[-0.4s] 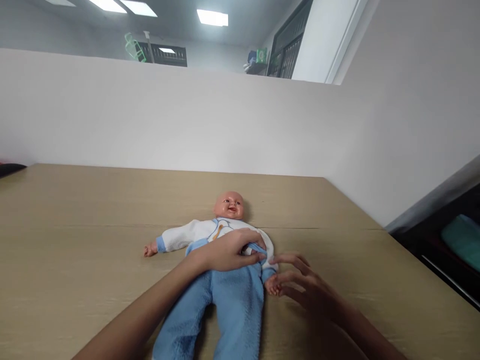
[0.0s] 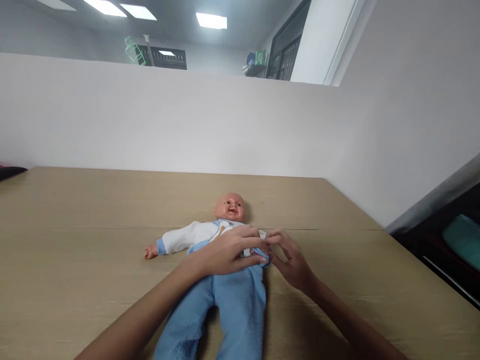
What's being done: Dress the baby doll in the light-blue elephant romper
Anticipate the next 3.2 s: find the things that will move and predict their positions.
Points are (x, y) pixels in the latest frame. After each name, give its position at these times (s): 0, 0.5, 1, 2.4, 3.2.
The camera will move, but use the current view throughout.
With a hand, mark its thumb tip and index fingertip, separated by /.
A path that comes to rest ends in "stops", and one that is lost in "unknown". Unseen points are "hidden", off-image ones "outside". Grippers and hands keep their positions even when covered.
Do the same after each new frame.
baby doll in white top: (227, 251) (225, 250) (225, 252) (213, 251) (216, 254)
light-blue romper: (227, 288) (225, 286) (224, 289) (215, 284) (216, 291)
left hand: (267, 263)/(268, 262) (265, 250)/(263, 244) (260, 248)/(257, 245) (227, 223)/(231, 216) (250, 224)/(252, 216)
right hand: (266, 253)/(265, 249) (269, 263)/(268, 264) unknown

